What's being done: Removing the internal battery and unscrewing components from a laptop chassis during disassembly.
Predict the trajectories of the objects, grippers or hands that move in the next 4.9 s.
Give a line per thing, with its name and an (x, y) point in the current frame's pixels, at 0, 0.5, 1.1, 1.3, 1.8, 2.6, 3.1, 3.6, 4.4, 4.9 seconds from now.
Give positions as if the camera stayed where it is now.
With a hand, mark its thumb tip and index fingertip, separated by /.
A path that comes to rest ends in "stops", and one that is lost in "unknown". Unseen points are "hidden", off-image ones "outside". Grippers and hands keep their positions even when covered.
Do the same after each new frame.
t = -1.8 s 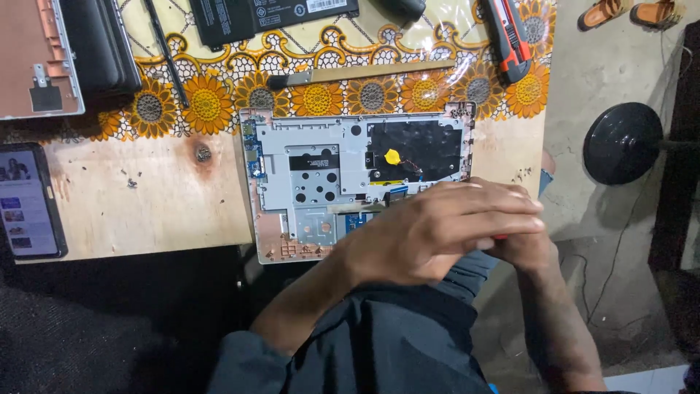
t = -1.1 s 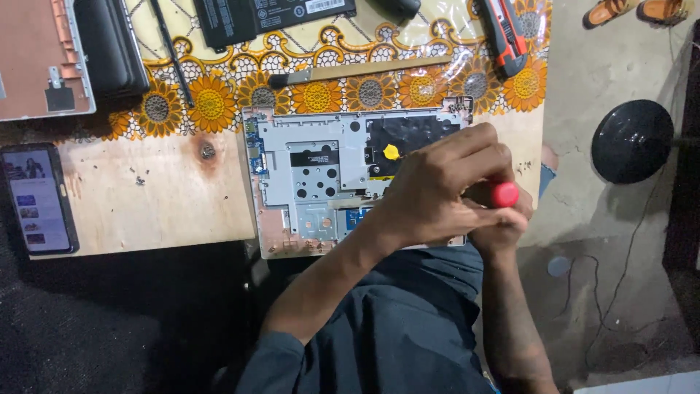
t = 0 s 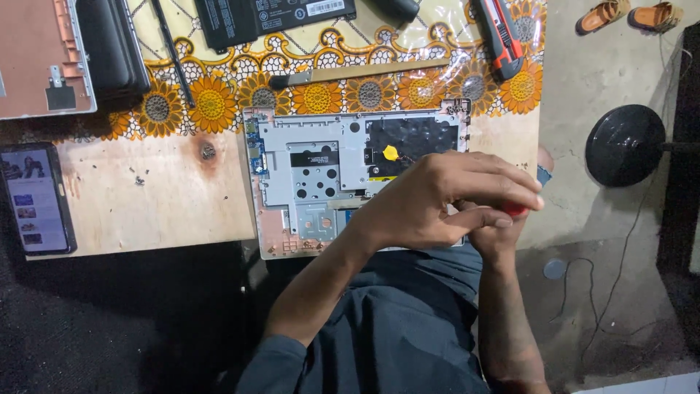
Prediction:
red and yellow screwdriver: (510, 209) (507, 203) (501, 204) (501, 203) (500, 204) (500, 202) (499, 202) (510, 204) (550, 190) (544, 186)
tiny dark screw: hidden hidden hidden hidden hidden hidden hidden hidden (448, 184) (330, 189)
left hand: (511, 218)/(540, 206) (510, 221)/(534, 196) (515, 224)/(535, 204) (510, 225)/(534, 201) (510, 223)/(529, 205) (516, 215)/(522, 205) (519, 220)/(523, 196) (515, 211)/(536, 199) (442, 191)/(449, 179) (355, 185)/(362, 179)
right hand: (496, 186)/(497, 167) (492, 188)/(493, 169) (484, 191)/(486, 174) (489, 191)/(492, 175) (487, 190)/(488, 174) (483, 192)/(485, 179) (475, 186)/(477, 174) (475, 194)/(477, 182) (496, 188)/(508, 173) (489, 185)/(501, 173)

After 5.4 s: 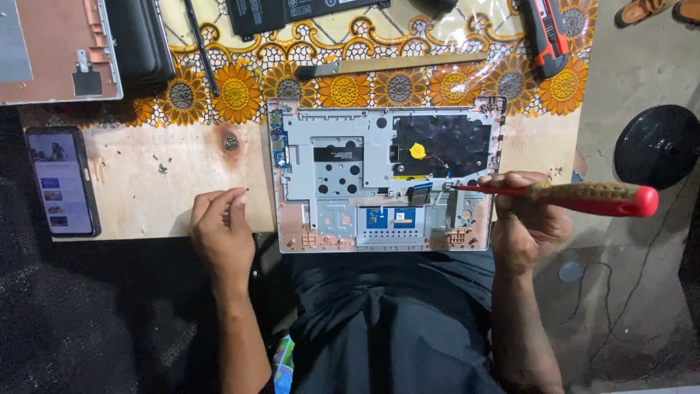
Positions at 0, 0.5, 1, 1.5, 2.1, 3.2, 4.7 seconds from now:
red and yellow screwdriver: (552, 194) (534, 200) (497, 215) (507, 211) (409, 192) (384, 214) (385, 203)
left hand: (241, 197)/(243, 192) (242, 194)/(241, 186) (238, 195)/(239, 188) (403, 231)/(418, 207) (405, 236)/(404, 223) (393, 233)/(387, 212) (377, 235)/(385, 226)
right hand: (495, 193)/(505, 179) (475, 195)/(486, 181) (453, 212)/(460, 203) (457, 207)/(464, 195) (379, 197)/(381, 188) (378, 208)/(374, 205) (374, 191)/(363, 195)

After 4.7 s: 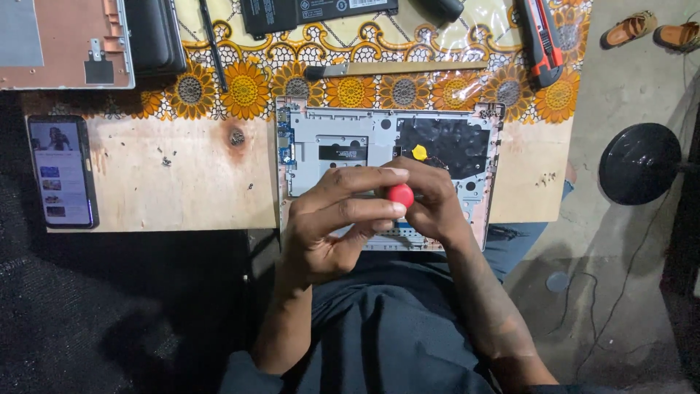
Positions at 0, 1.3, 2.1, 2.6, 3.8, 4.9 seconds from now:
red and yellow screwdriver: (398, 196) (385, 198) (398, 178) (431, 165) (452, 149) (416, 97)
tiny dark screw: hidden hidden hidden (369, 185) (249, 183) (249, 185)
left hand: (395, 222)/(404, 213) (401, 210)/(396, 176) (355, 189)/(360, 177) (366, 191)/(369, 172) (243, 193)/(245, 188) (238, 191)/(234, 182)
right hand: (384, 187)/(374, 190) (371, 198)/(371, 189) (375, 188)/(375, 180) (393, 179)/(391, 169) (408, 148)/(409, 136) (384, 109)/(381, 108)

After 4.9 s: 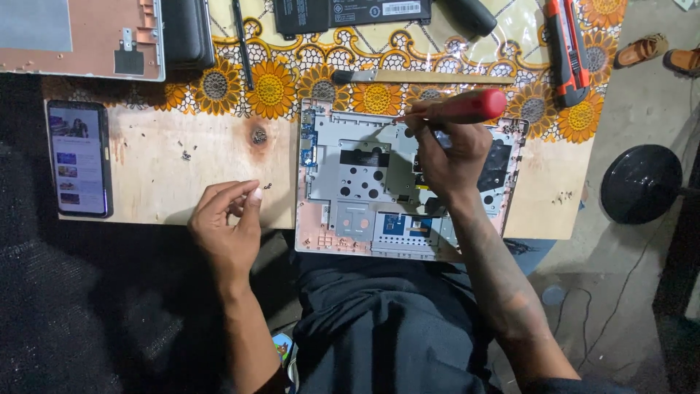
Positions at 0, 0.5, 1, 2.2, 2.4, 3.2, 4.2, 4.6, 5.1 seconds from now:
red and yellow screwdriver: (448, 111) (447, 110) (464, 103) (458, 111) (451, 111) (424, 107) (425, 101) (426, 99) (434, 91)
left hand: (259, 191)/(257, 181) (344, 155)/(361, 146) (449, 121)/(484, 79) (453, 117)/(496, 103) (448, 124)/(484, 115) (429, 117)/(448, 98) (445, 119)/(462, 96) (434, 110)/(467, 58) (423, 116)/(428, 67)
right hand: (414, 120)/(412, 118) (414, 120)/(410, 118) (426, 121)/(428, 132) (420, 127)/(427, 129) (419, 125)/(420, 124) (403, 121)/(403, 116) (399, 121)/(402, 113) (407, 126)/(402, 116) (404, 112)/(403, 100)

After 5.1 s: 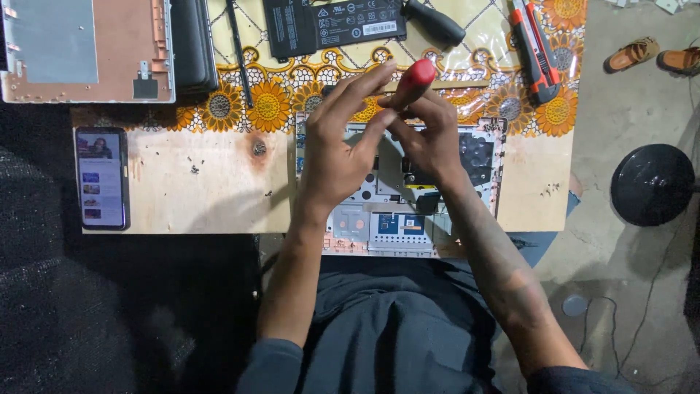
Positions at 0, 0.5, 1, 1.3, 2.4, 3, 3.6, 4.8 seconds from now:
red and yellow screwdriver: (407, 91) (434, 79) (413, 89) (392, 89) (431, 80) (413, 84) (325, 87) (314, 126)
tiny dark screw: hidden hidden (378, 127) (376, 130) (369, 137) (310, 168) (261, 193) hidden
left hand: (393, 110)/(389, 65) (358, 142)/(363, 128) (366, 143)/(366, 130) (366, 140)/(368, 129) (370, 142)/(369, 130) (271, 194)/(273, 184) (255, 200)/(257, 189) (260, 153)/(252, 120)
right hand: (382, 112)/(381, 102) (402, 100)/(397, 101) (391, 107)/(387, 108) (375, 116)/(374, 111) (392, 105)/(392, 102) (374, 110)/(375, 102) (307, 111)/(308, 112) (314, 134)/(305, 136)

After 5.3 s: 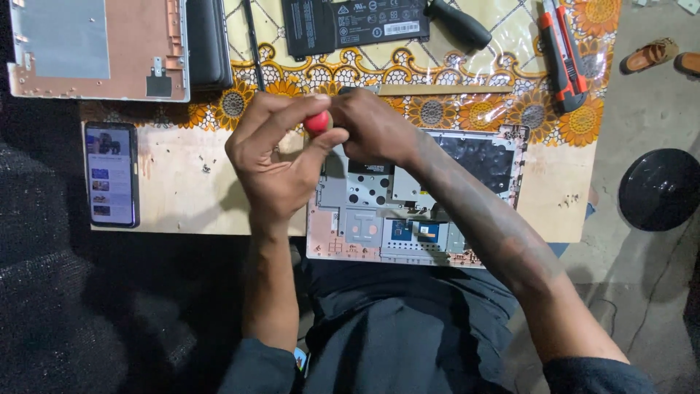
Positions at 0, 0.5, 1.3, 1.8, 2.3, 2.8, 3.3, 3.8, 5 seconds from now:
red and yellow screwdriver: (318, 123) (332, 117) (314, 107) (310, 126) (311, 115) (309, 120) (310, 119) (331, 93) (390, 199)
left hand: (346, 135)/(325, 101) (341, 132)/(335, 95) (331, 115)/(311, 109) (310, 142)/(315, 88) (311, 125)/(301, 84) (320, 129)/(309, 92) (313, 133)/(293, 98) (296, 149)/(288, 123) (258, 218)/(262, 214)
right hand: (337, 132)/(331, 137) (333, 128)/(325, 133) (315, 136)/(310, 128) (317, 141)/(329, 140) (310, 142)/(313, 131) (317, 134)/(320, 135) (311, 137)/(311, 131) (325, 121)/(331, 125) (358, 218)/(358, 207)

